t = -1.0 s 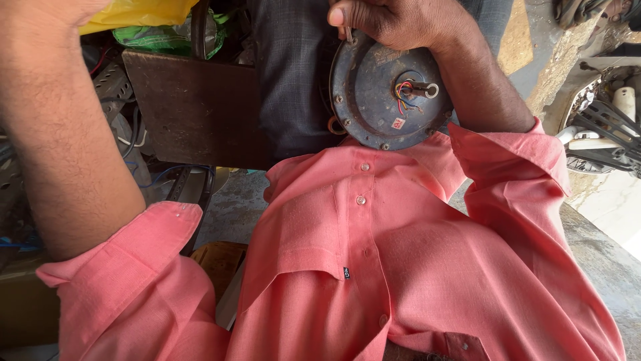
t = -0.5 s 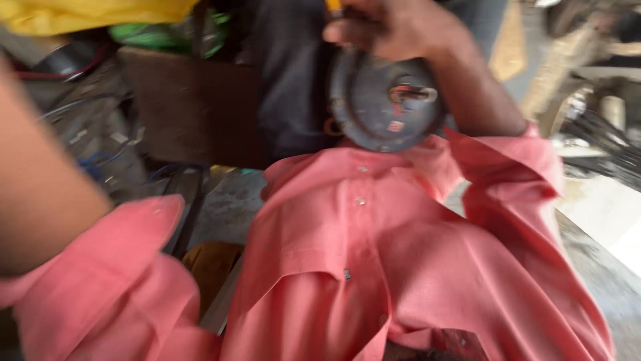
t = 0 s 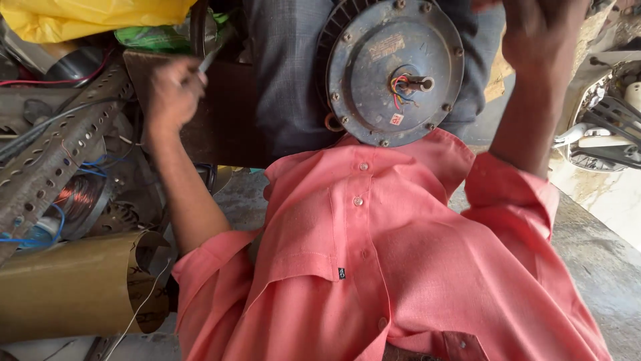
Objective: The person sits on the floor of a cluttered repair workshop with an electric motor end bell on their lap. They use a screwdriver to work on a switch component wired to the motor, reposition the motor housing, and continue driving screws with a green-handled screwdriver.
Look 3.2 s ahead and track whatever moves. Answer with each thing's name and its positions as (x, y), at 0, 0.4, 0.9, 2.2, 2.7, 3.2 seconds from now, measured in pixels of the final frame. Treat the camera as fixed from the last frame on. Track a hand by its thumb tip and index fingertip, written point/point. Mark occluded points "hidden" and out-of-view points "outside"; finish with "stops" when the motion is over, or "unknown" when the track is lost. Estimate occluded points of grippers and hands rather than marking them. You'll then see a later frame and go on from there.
green-handled screwdriver: (453, 21) (546, 39) (473, 40) (476, 9) (487, 18) (489, 6)
left hand: (198, 77)/(198, 67) (218, 103)/(203, 95) (248, 28)/outside unknown
right hand: outside (508, 42)/(510, 40) (450, 63)/(465, 51) (460, 20)/(476, 16) (465, 28)/(484, 21) (471, 20)/(483, 13)

